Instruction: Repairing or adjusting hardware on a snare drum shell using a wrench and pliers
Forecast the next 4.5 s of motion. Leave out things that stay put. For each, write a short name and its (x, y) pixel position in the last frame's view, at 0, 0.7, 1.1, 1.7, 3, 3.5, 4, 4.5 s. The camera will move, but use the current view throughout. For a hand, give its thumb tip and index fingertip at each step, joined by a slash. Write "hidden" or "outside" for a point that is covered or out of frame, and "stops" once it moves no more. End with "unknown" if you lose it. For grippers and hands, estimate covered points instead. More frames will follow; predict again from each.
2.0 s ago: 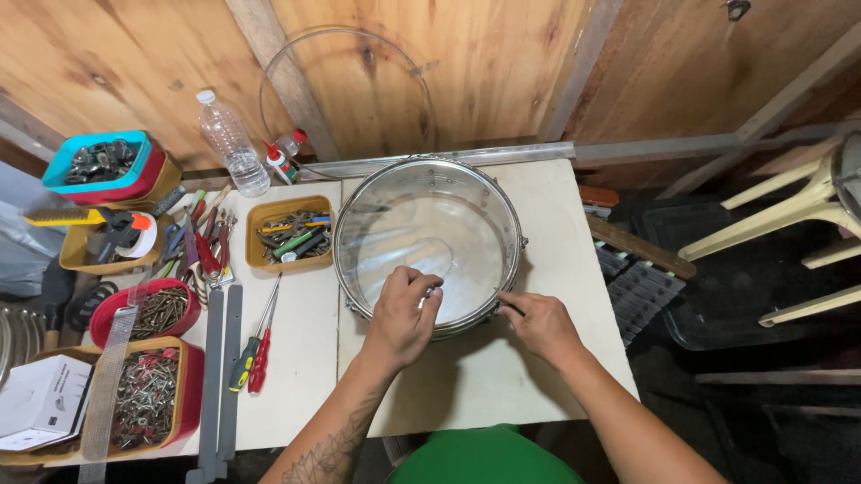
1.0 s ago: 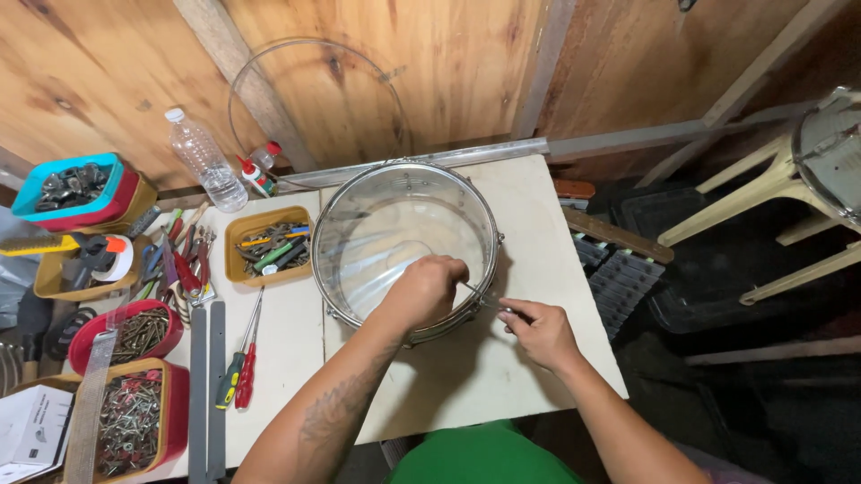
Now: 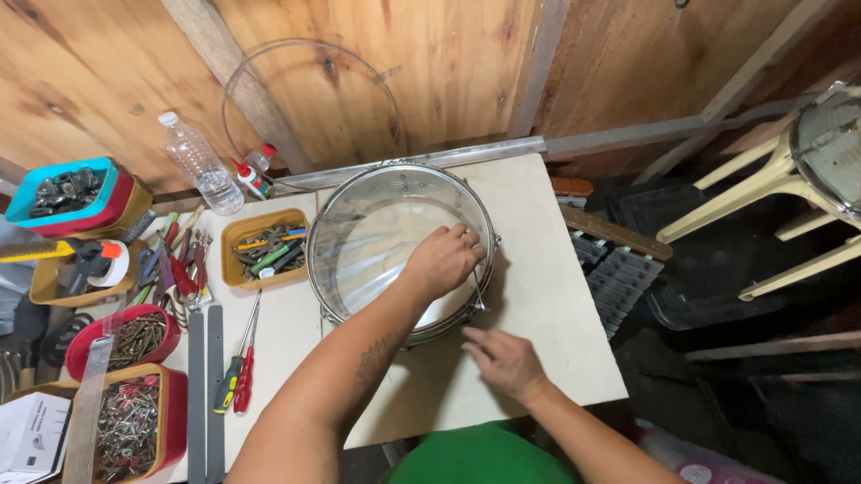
small metal wrench: (475, 278) hidden hidden hidden hidden (481, 334) (466, 279) (465, 272)
left hand: (477, 271)/(474, 259) (465, 349)/(468, 330) (533, 311)/(526, 316) (459, 357)/(465, 330) (533, 280)/(526, 276) (493, 375)/(489, 369) (454, 253)/(458, 234) (538, 340)/(523, 332)
right hand: (467, 349)/(466, 328) (459, 364)/(457, 358) (462, 369)/(461, 355) (449, 363)/(447, 345) (450, 361)/(444, 329) (449, 361)/(438, 322) (453, 367)/(439, 319) (443, 337)/(446, 347)

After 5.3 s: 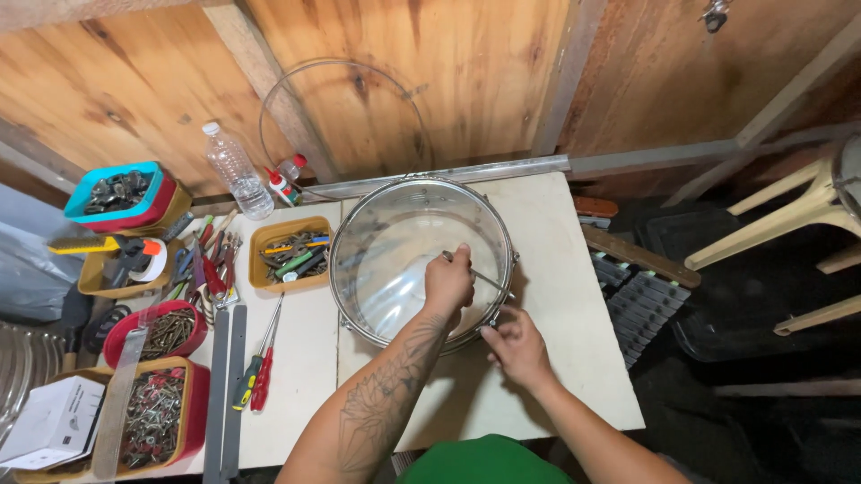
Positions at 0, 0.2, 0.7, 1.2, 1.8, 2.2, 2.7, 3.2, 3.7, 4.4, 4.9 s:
clear-headed metal snare drum: (421, 262) (419, 267) (420, 266) (417, 265) (430, 253) (426, 243) stops
small metal wrench: (479, 274) (420, 268) (368, 369) (381, 357) (345, 271) (433, 310) hidden hidden hidden (431, 298) (444, 314)
left hand: (464, 247)/(471, 270) (422, 251)/(440, 273) (381, 355)/(387, 370) (396, 354)/(378, 343) (361, 276)/(353, 277) (439, 315)/(441, 300) (456, 319)/(464, 308) (464, 310)/(464, 318) (467, 304)/(470, 306) (426, 296)/(429, 287) (433, 322)/(434, 309)
right hand: (484, 331)/(502, 311) (482, 321)/(490, 319) (510, 289)/(510, 293) (510, 236)/(517, 244) (499, 319)/(501, 320) (485, 305)/(489, 299) (476, 308)/(480, 294) (480, 325)/(480, 310) (482, 336)/(486, 316) (484, 328)/(486, 295) (482, 328)/(487, 297)

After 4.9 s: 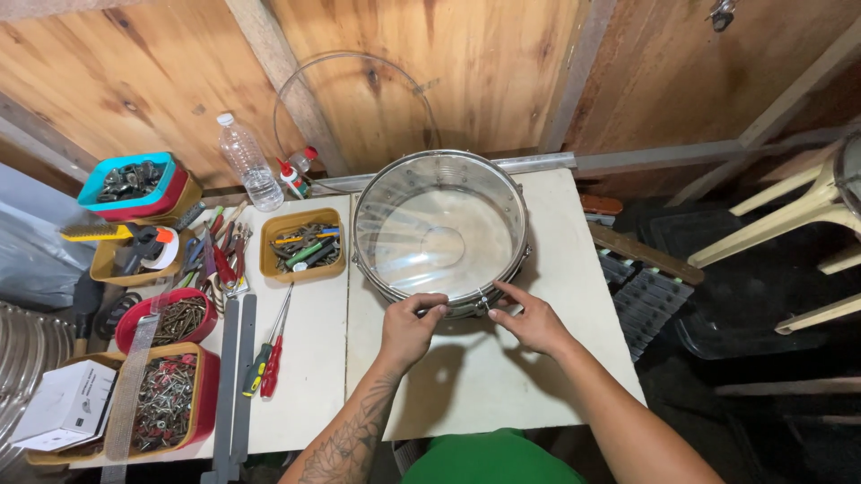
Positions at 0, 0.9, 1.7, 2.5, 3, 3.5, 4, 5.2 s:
small metal wrench: (455, 301) (481, 331) (495, 327) (482, 268) (498, 290) (516, 315) (496, 278) (496, 275)
left hand: (444, 308)/(445, 296) (482, 380)/(485, 356) (413, 293)/(382, 285) stops
right hand: (491, 315)/(497, 286) (477, 339)/(479, 343) (502, 361)/(500, 338) (460, 245)/(464, 223) (432, 331)/(442, 325) (535, 331)/(531, 318) (485, 254)/(487, 240) (488, 253)/(497, 233)

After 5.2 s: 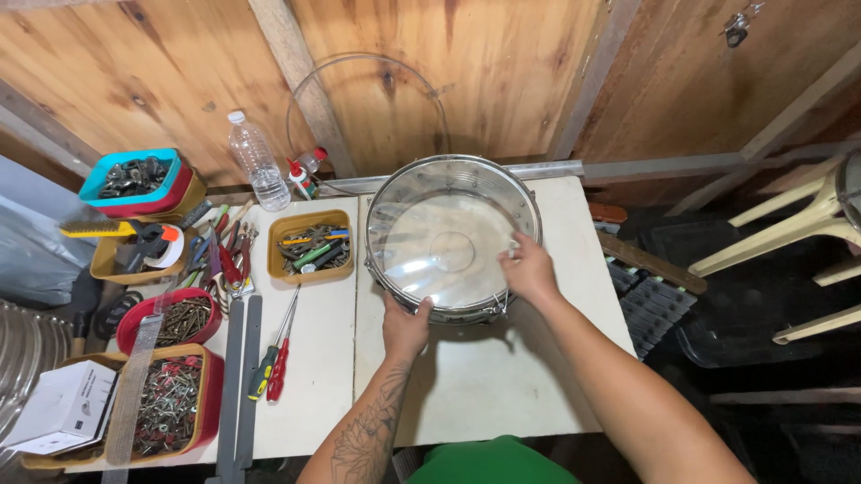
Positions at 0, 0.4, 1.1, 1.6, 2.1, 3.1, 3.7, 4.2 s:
small metal wrench: (509, 282) (492, 319) (489, 329) (566, 327) (559, 336) (524, 278) (542, 280) (534, 300)
left hand: (431, 300)/(390, 290) (430, 298)/(392, 288) (433, 303)/(387, 305) (440, 302)/(421, 304) (392, 279)/(356, 255) (491, 310)/(494, 312) (496, 304)/(494, 312) (508, 322)/(498, 304)
right hand: (501, 260)/(509, 239) (468, 369)/(475, 351) (508, 351)/(495, 322) (564, 353)/(557, 338) (554, 351)/(548, 346) (527, 289)/(520, 280) (540, 279)/(530, 274) (521, 312)/(522, 304)

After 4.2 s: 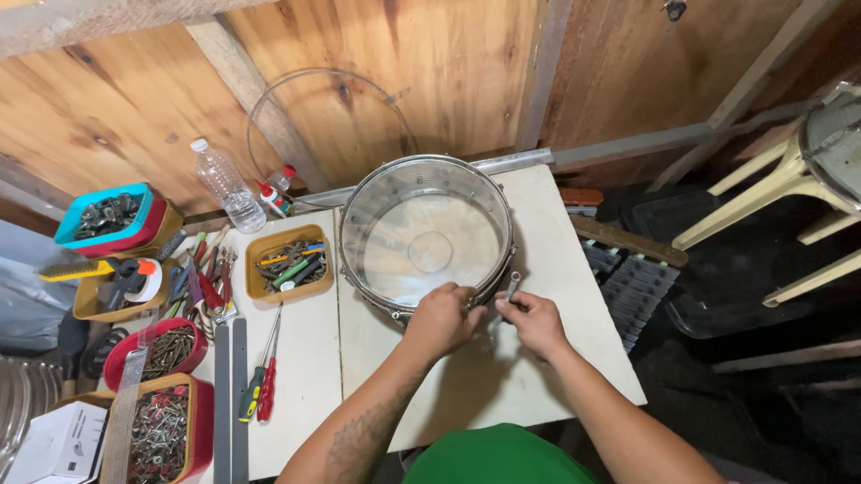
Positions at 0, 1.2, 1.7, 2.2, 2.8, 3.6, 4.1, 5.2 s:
small metal wrench: (510, 292) hidden (448, 289) (460, 287) (465, 327) (432, 313) (466, 343) (437, 315)
left hand: (482, 316)/(472, 299) (441, 309)/(439, 310) (434, 296)/(438, 290) (443, 285)/(444, 284) (477, 376)/(478, 364) (416, 295)/(417, 287) (509, 367)/(491, 360) (490, 285)/(485, 287)
right hand: (499, 305)/(499, 297) (499, 296)/(497, 272) (484, 310)/(496, 266) (484, 302)/(496, 266) (480, 295)/(494, 272) (481, 311)/(485, 297) (483, 312)/(484, 299) (492, 308)/(494, 294)

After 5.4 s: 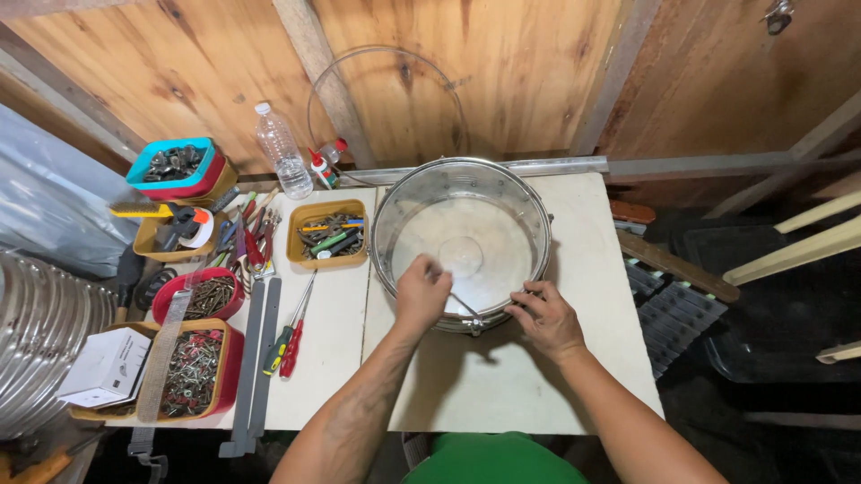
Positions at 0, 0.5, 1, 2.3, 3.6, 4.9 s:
clear-headed metal snare drum: (461, 243) (460, 242) (460, 243) (476, 236) stops
small metal wrench: (460, 302) (460, 341) (420, 324) (391, 266) (493, 305) (526, 323)
left hand: (453, 278)/(444, 274) (453, 362)/(459, 359) (433, 334)/(427, 344) (406, 270)/(404, 266) (471, 324)/(473, 317) (532, 387)/(527, 376)
right hand: (509, 307)/(512, 297) (509, 309)/(512, 297) (469, 314)/(467, 306) (524, 309)/(518, 300) (524, 330)/(531, 301) (541, 305)/(537, 285)

